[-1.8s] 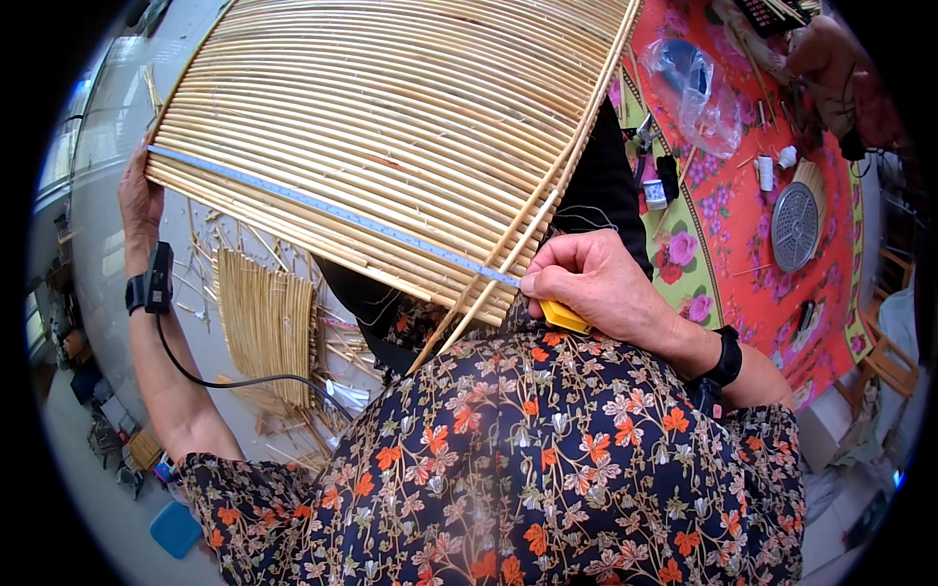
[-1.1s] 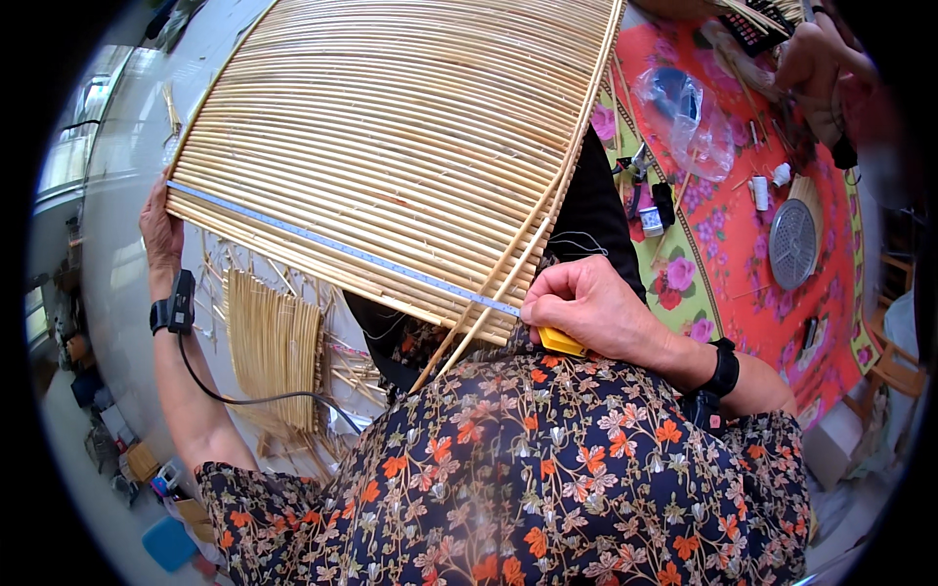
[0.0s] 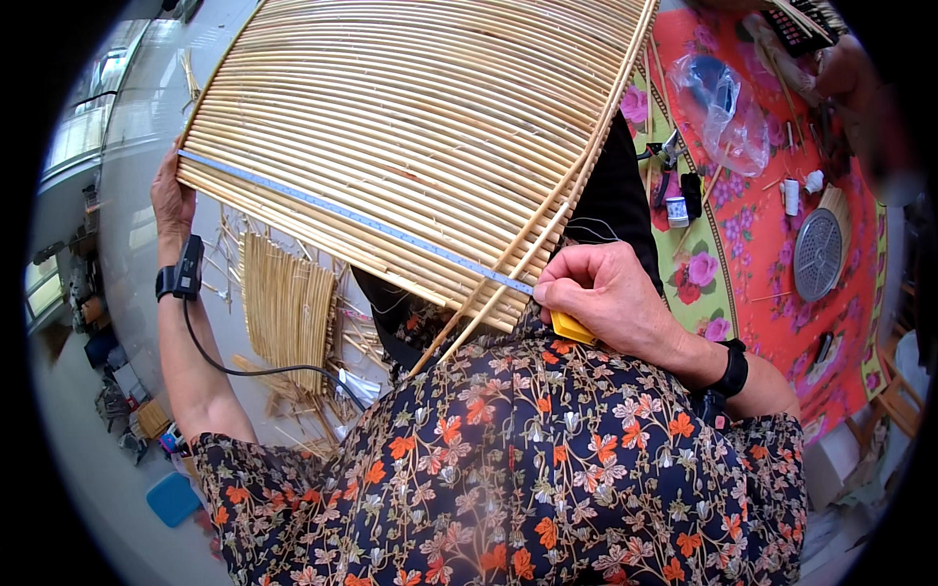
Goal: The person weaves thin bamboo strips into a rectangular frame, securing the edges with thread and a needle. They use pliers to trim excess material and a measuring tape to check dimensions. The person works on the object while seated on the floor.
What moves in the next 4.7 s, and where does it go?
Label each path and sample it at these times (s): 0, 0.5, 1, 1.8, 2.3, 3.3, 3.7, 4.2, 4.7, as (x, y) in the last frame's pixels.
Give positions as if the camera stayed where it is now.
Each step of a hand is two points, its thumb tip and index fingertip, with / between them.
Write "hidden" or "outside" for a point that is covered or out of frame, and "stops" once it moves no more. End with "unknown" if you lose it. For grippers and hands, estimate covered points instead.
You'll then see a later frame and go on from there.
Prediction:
large framed bamboo panel: (425, 100) (434, 95) (413, 76) (429, 98) (423, 105) (421, 106) (421, 102) (418, 76) (415, 77)
yellow tape measure: (572, 327) (575, 333) (582, 328) (574, 331) (573, 336) (577, 342) (574, 339) (577, 337) (651, 106)
right hand: (542, 289)/(542, 302) (544, 295)/(547, 305) (549, 293)/(552, 302) (544, 295)/(542, 305) (541, 300)/(539, 309) (538, 302)/(536, 312) (537, 300)/(533, 311) (544, 281)/(541, 285) (643, 57)/(636, 65)

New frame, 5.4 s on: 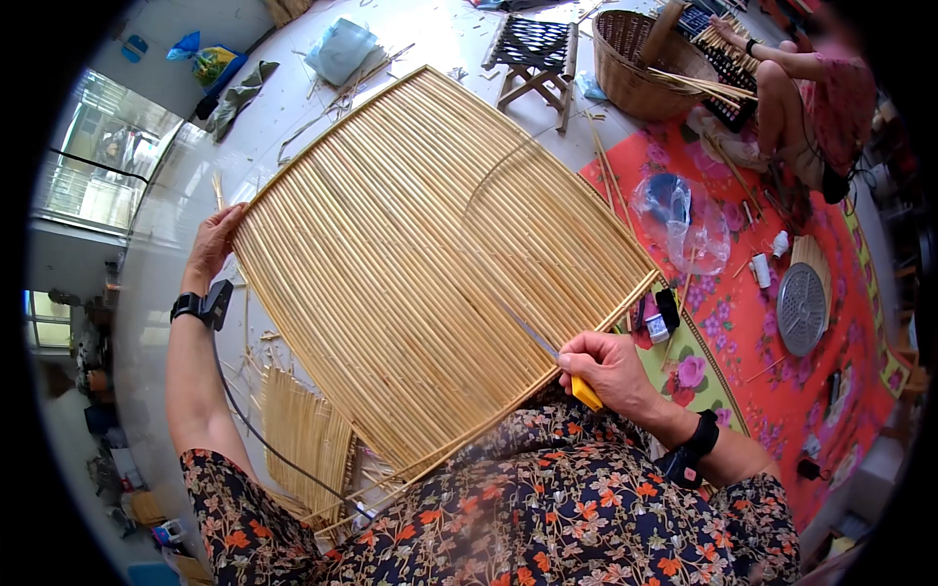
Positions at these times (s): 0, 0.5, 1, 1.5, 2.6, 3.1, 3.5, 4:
large framed bamboo panel: (428, 267) (422, 248) (422, 248) (422, 248) (434, 268) (432, 255) stops
yellow tape measure: (585, 393) (585, 389) (587, 393) (586, 393) (628, 374) (623, 367) stops
left hand: (238, 208)/(247, 208) (455, 148)/(450, 172) (413, 76)/(420, 81) (378, 58)/(379, 59) (370, 72)/(376, 79) (379, 66)/(387, 76) stops
right hand: (563, 357)/(560, 364) (560, 351)/(556, 361) (560, 361)/(556, 368) (561, 362)/(557, 368) (613, 334)/(610, 345) (610, 329)/(604, 338) stops

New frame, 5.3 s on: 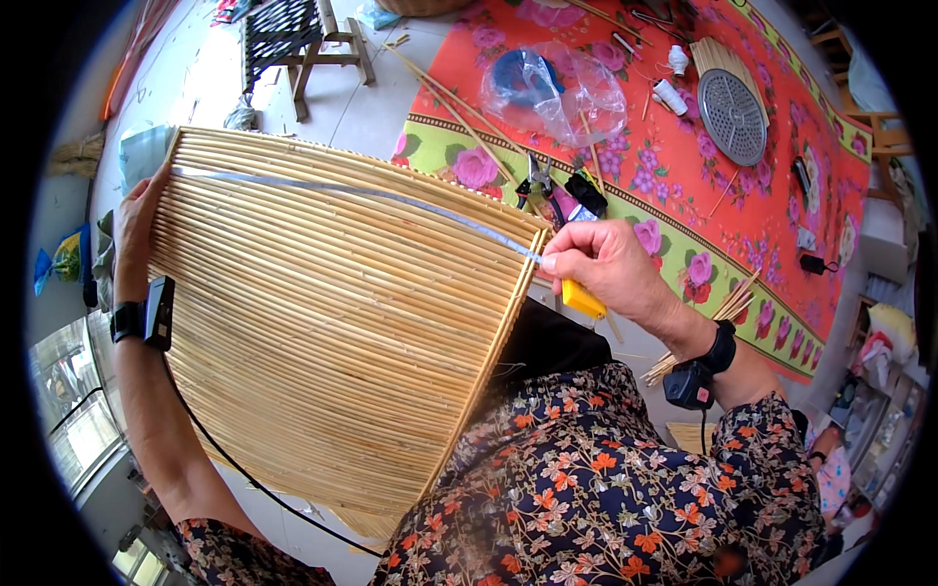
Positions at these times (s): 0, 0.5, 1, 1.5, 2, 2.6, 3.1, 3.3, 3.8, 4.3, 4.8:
large framed bamboo panel: (331, 315) (321, 312) (310, 312) (273, 328) (273, 328) (273, 328) (273, 325) (274, 320) (276, 322) (332, 331) (331, 334)
yellow tape measure: (583, 299) (587, 266) (579, 291) (533, 257) (542, 324) (545, 345) (557, 359) (573, 353) (580, 337) (595, 310) (600, 299)
left hand: (164, 168)/(173, 182) (171, 153)/(178, 168) (170, 147)/(177, 168) (356, 131)/(392, 167) (257, 79)/(278, 71) (146, 139)/(153, 135) (180, 128)/(187, 126) (184, 130)/(190, 126) (185, 134)/(194, 137) (174, 141)/(190, 142) (174, 138)/(190, 145)
right hand: (547, 261)/(545, 268) (561, 218)/(562, 229) (548, 250)/(549, 261) (499, 198)/(493, 209) (514, 282)/(511, 284) (514, 309)/(513, 308) (527, 321)/(529, 320) (550, 310)/(553, 310) (559, 296)/(560, 297) (562, 270)/(560, 276) (567, 259)/(565, 267)

